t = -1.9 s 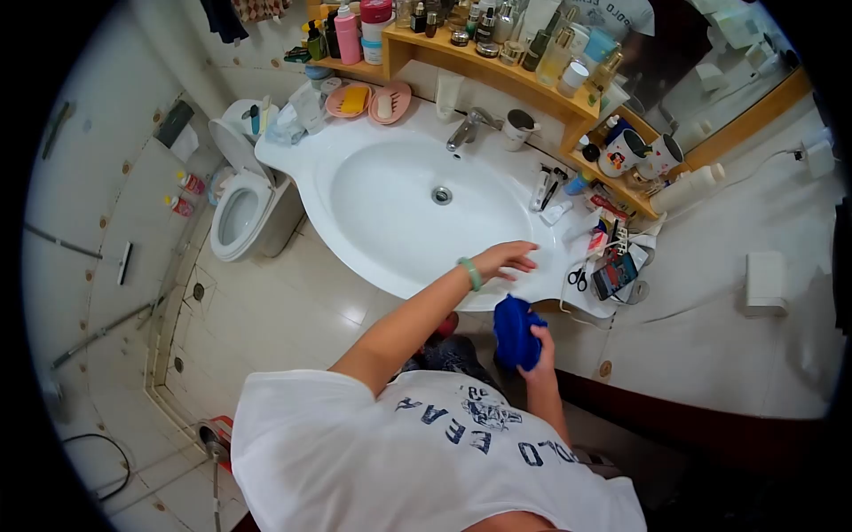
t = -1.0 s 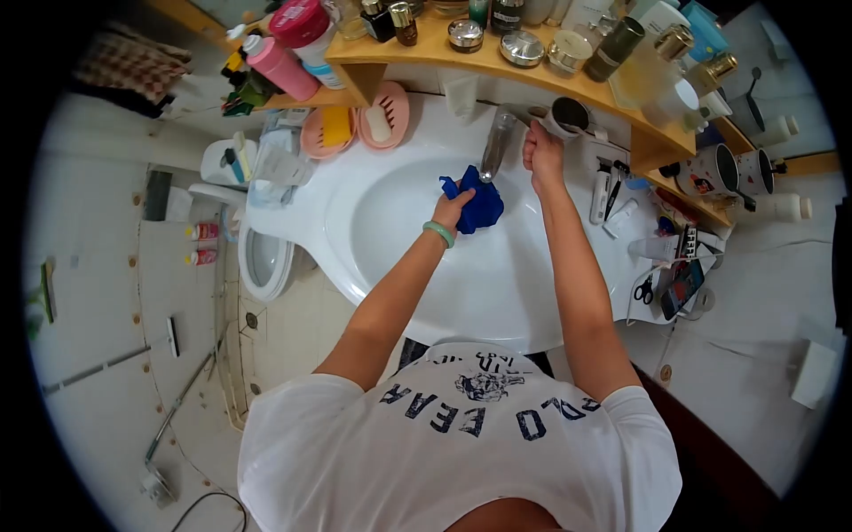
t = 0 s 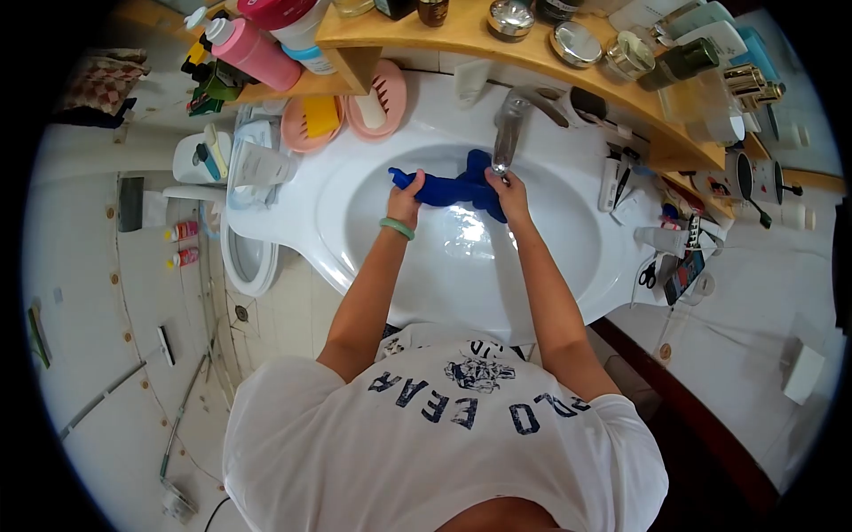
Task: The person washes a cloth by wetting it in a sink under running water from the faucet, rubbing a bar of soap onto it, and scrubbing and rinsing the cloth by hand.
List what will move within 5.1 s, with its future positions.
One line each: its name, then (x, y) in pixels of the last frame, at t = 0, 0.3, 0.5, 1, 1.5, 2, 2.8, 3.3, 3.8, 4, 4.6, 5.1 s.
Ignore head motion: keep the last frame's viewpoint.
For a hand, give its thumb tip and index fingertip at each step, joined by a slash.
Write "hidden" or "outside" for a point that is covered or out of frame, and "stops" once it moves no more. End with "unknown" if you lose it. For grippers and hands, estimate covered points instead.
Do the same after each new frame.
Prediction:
blue cloth: (455, 189) (451, 186) (456, 183) (483, 180) (471, 193) (471, 190) (475, 194) (474, 180) (473, 183) (475, 185) (472, 175) (464, 197)
left hand: (420, 170)/(423, 175) (417, 157)/(423, 163) (404, 145)/(415, 153) (492, 168)/(501, 177) (440, 213)/(440, 183) (468, 176)/(464, 170) (445, 188)/(442, 176) (453, 166)/(453, 155) (450, 155)/(455, 156) (474, 166)/(470, 157) (452, 165)/(428, 143) (455, 182)/(463, 177)
right hand: (485, 174)/(491, 173) (484, 189)/(500, 176) (506, 177)/(506, 174) (462, 178)/(481, 183) (480, 186)/(482, 174) (506, 185)/(510, 175) (498, 192)/(498, 177) (510, 169)/(508, 158) (503, 175)/(506, 161) (489, 186)/(490, 168) (500, 176)/(505, 164) (480, 217)/(477, 205)

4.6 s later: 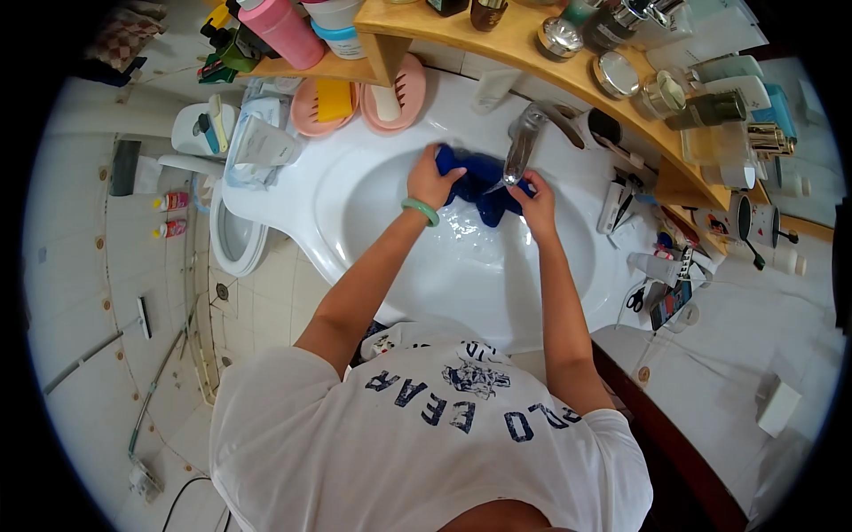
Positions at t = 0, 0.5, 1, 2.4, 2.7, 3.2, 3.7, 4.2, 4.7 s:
blue cloth: (479, 182) (469, 203) (476, 206) (461, 200) (458, 211) (448, 216) (452, 235) (461, 221) (471, 185)
left hand: (461, 169)/(440, 144) (462, 187)/(470, 183) (452, 174)/(475, 178) (410, 179)/(411, 176) (410, 202)/(413, 200) (416, 219)/(429, 218) (445, 295)/(443, 260) (421, 233)/(423, 220) (398, 160)/(399, 147)
right hand: (507, 187)/(513, 175) (482, 225)/(481, 213) (504, 181)/(480, 181) (510, 208)/(517, 191) (533, 188)/(539, 176) (553, 171)/(564, 137) (450, 291)/(465, 252) (490, 260)/(496, 237) (563, 239)/(564, 225)

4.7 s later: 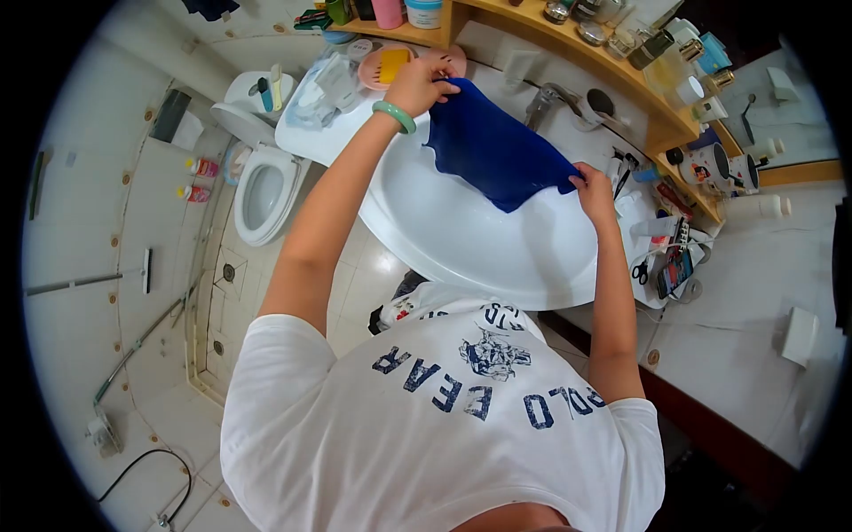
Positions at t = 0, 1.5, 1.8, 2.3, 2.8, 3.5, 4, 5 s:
blue cloth: (495, 149) (477, 213) (470, 215) (474, 213) (469, 209) (469, 209) (483, 208) (486, 208)
yellow bar of soap: (393, 64) (393, 64) (393, 64) (389, 59) (425, 89) (495, 199) (521, 225) (476, 212)
left hand: (451, 89)/(453, 81) (423, 244)/(420, 245) (426, 241)/(421, 243) (423, 240)/(422, 241) (391, 129)/(366, 117) (412, 88)/(380, 85) (437, 200)/(434, 183) (437, 237)/(426, 205)
right hand: (572, 179)/(572, 169) (496, 200)/(489, 189) (395, 80)/(404, 59) (381, 77)/(407, 42) (417, 91)/(413, 83) (491, 203)/(484, 184) (512, 221)/(521, 227) (484, 214)/(481, 192)

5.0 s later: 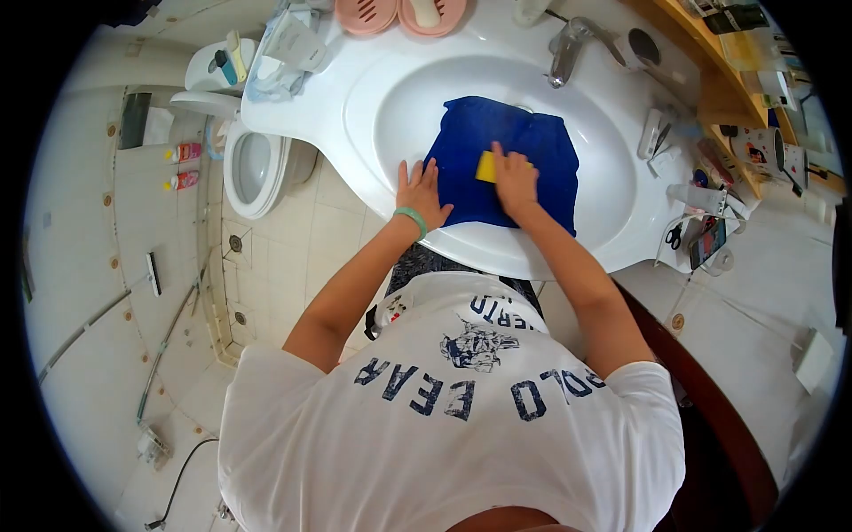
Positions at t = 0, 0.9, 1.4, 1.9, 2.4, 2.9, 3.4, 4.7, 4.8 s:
yellow bar of soap: (493, 168) (469, 181) (485, 156) (556, 172) (549, 170) (520, 138) (480, 124) (474, 163) (468, 147)
left hand: (449, 204)/(433, 167) (457, 214)/(430, 166) (462, 179)/(453, 142) (460, 184)/(451, 141) (455, 180)/(447, 135) unknown
right hand: (502, 171)/(497, 145) (478, 185)/(462, 158) (497, 157)/(489, 132) (562, 175)/(557, 149) (556, 173)/(550, 145) (532, 140)/(531, 116) (494, 121)/(494, 100) (485, 171)/(486, 148) (479, 153)/(481, 131)

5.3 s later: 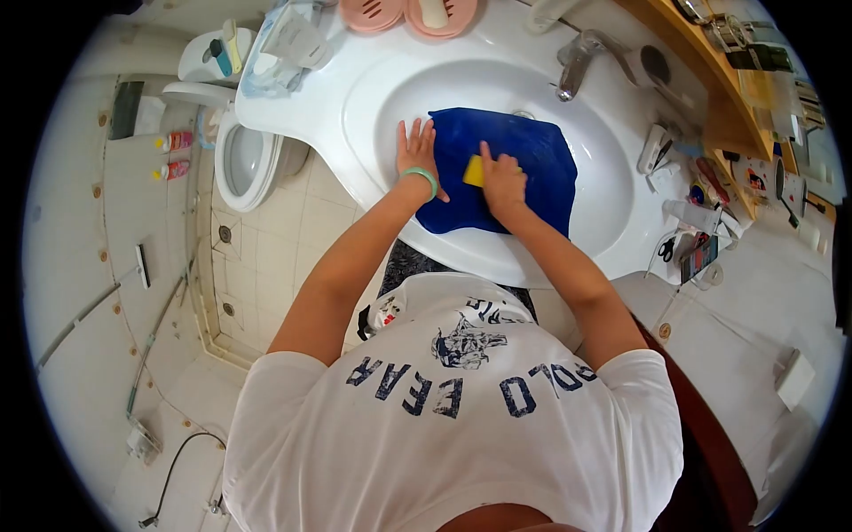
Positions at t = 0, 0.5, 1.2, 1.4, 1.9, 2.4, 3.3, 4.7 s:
blue cloth: (501, 170) (503, 173) (500, 170) (497, 169) (489, 174) (483, 177) (480, 181) (511, 191)
yellow bar of soap: (478, 172) (475, 165) (547, 206) (546, 193) (528, 195) (522, 191) (533, 158) (497, 148)
left hand: (442, 199)/(433, 130) (440, 202)/(433, 132) (492, 229)/(504, 204) (503, 234)/(517, 219) (496, 239)/(507, 230) (488, 235)/(506, 248) (487, 241)/(502, 257) (474, 151)/(489, 151)
right hand: (491, 174)/(483, 147) (490, 167)/(487, 142) (556, 214)/(560, 184) (550, 213)/(556, 176) (534, 211)/(538, 175) (533, 196)/(537, 166) (544, 162)/(553, 142) (478, 155)/(497, 143)

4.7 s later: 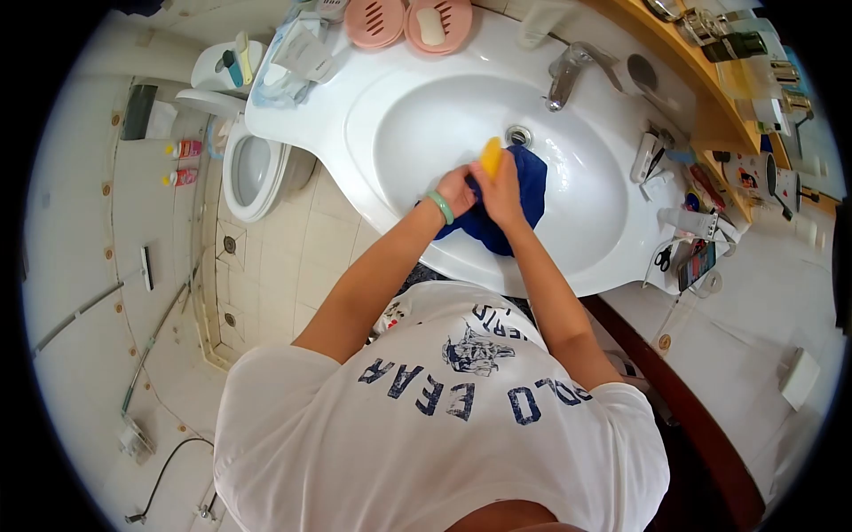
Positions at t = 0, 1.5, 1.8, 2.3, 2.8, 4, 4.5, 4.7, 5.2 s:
blue cloth: (506, 202) (487, 211) (501, 182) (505, 163) (496, 175) (522, 176) (528, 191) (522, 176) (513, 165)
yellow bar of soap: (491, 158) (538, 192) (541, 171) (569, 218) (538, 197) (544, 227) (501, 160) (482, 167) (479, 165)
left hand: (470, 163)/(485, 164) (512, 182)/(524, 185) (530, 170)/(544, 177) (440, 192)/(459, 192) (455, 198)/(447, 178) (490, 174)/(505, 165) (484, 169)/(512, 166) (474, 171)/(498, 161) (474, 165)/(502, 158)
right hand: (473, 166)/(491, 154) (527, 175)/(528, 179) (526, 163)/(523, 160) (556, 211)/(565, 202) (534, 208)/(550, 188) (536, 239)/(549, 227) (484, 170)/(505, 152) (470, 176)/(497, 150) (464, 177)/(491, 154)

